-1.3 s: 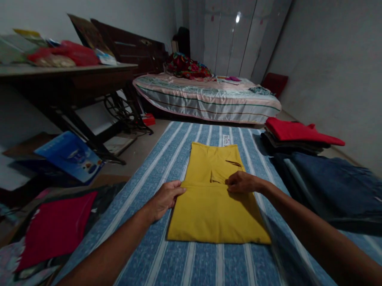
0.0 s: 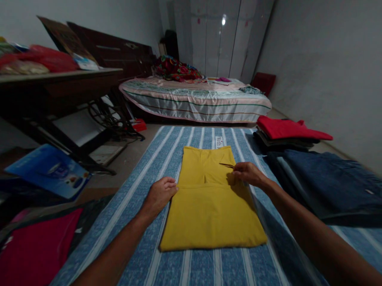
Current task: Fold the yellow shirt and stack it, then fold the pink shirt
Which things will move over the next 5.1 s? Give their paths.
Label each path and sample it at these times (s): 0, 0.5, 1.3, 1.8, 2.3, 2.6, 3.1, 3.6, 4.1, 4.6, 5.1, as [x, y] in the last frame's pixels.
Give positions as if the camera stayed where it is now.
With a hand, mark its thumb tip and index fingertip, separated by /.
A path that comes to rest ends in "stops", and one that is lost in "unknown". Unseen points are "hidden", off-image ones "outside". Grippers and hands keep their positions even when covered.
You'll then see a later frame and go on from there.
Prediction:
yellow shirt: [210, 202] [210, 202] [211, 200] [211, 200] [213, 196] [213, 196] [213, 196] [212, 193] [212, 195] [212, 195] [210, 190]
left hand: [181, 189]/[176, 183] [178, 193]/[175, 190] [181, 188]/[179, 184] [178, 189]/[179, 181] [199, 217]/[200, 199] [200, 222]/[201, 198] [202, 251]/[211, 235] [201, 239]/[209, 233] [195, 238]/[206, 235] [204, 227]/[201, 228] [224, 224]/[225, 219]
right hand: [234, 175]/[236, 177] [245, 190]/[246, 192] [242, 185]/[245, 185] [244, 186]/[241, 180] [232, 202]/[227, 197] [228, 226]/[223, 208] [241, 244]/[227, 232] [251, 228]/[239, 223] [261, 238]/[253, 218] [256, 214]/[255, 205] [227, 192]/[228, 186]

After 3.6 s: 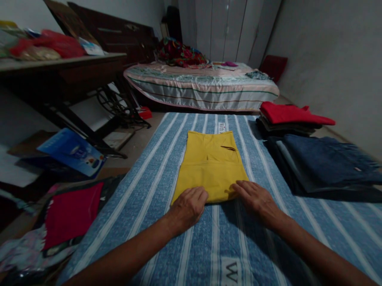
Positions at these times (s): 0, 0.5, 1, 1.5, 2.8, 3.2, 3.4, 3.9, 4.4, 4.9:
left hand: [200, 203]/[207, 200] [195, 202]/[205, 200] [203, 194]/[200, 195] [220, 193]/[221, 189] [216, 172]/[221, 175] [218, 170]/[219, 176] [221, 169]/[219, 177] [221, 173]/[221, 163] [224, 204]/[223, 186] [178, 192]/[179, 189]
right hand: [242, 195]/[232, 192] [250, 204]/[245, 190] [248, 187]/[248, 181] [224, 170]/[226, 165] [224, 171]/[220, 182] [229, 180]/[222, 185] [239, 193]/[225, 184] [250, 185]/[249, 179] [229, 196]/[225, 185] [215, 184]/[212, 186]

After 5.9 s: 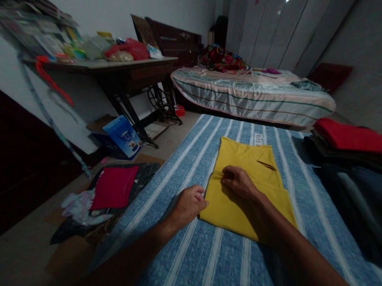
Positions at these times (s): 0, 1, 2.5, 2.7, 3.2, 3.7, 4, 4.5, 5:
left hand: [206, 203]/[205, 195] [210, 203]/[208, 195] [218, 179]/[218, 179] [228, 187]/[227, 184] [233, 179]/[242, 197] [223, 183]/[229, 193] [218, 200]/[217, 199] [208, 189]/[207, 187] [234, 201]/[235, 183]
right hand: [224, 181]/[221, 175] [218, 181]/[219, 177] [221, 182]/[218, 180] [229, 187]/[229, 186] [233, 183]/[233, 181] [222, 170]/[226, 173] [215, 174]/[216, 174] [213, 172]/[218, 172] [251, 177]/[251, 180]

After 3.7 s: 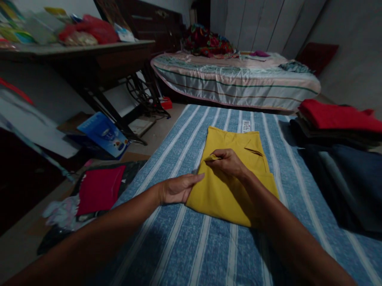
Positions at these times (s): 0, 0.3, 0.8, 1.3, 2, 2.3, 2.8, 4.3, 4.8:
left hand: [206, 176]/[215, 185] [202, 193]/[204, 191] [194, 182]/[193, 181] [221, 191]/[222, 174] [222, 193]/[224, 174] [220, 193]/[223, 177] [217, 191]/[222, 175] [219, 191]/[223, 174] [220, 191]/[224, 171]
right hand: [206, 162]/[210, 165] [201, 167]/[203, 167] [199, 165]/[205, 164] [237, 166]/[238, 169] [230, 169]/[231, 169] [227, 183]/[228, 184] [228, 188]/[231, 192] [234, 171]/[233, 173] [236, 171]/[237, 176]

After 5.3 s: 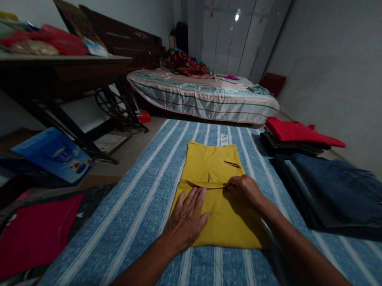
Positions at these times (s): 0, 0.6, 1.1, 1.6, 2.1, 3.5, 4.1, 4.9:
yellow shirt: [216, 198] [214, 196] [214, 196] [214, 196] [215, 193] [219, 242] [217, 204] [216, 203]
left hand: [204, 213]/[207, 190] [204, 212]/[207, 193] [187, 231]/[191, 206] [163, 245]/[182, 224] [166, 245]/[182, 220] outside [191, 174]/[186, 178] [187, 172]/[183, 173]
right hand: [229, 187]/[231, 191] [225, 203]/[221, 192] [253, 243]/[246, 216] [265, 229]/[251, 220] [262, 224]/[246, 212] [297, 278]/[278, 271] unknown

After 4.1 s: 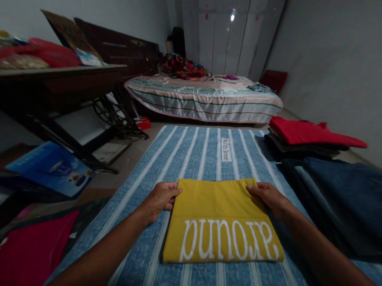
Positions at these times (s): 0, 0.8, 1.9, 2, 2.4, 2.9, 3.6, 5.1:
yellow shirt: [221, 222] [220, 218] [223, 209] [227, 198] [232, 277] [228, 280] [227, 265] [226, 262]
left hand: [188, 191]/[183, 194] [185, 186]/[181, 187] [187, 183]/[182, 176] [170, 197]/[171, 186] outside outside [177, 240]/[177, 239] [189, 212]/[187, 217]

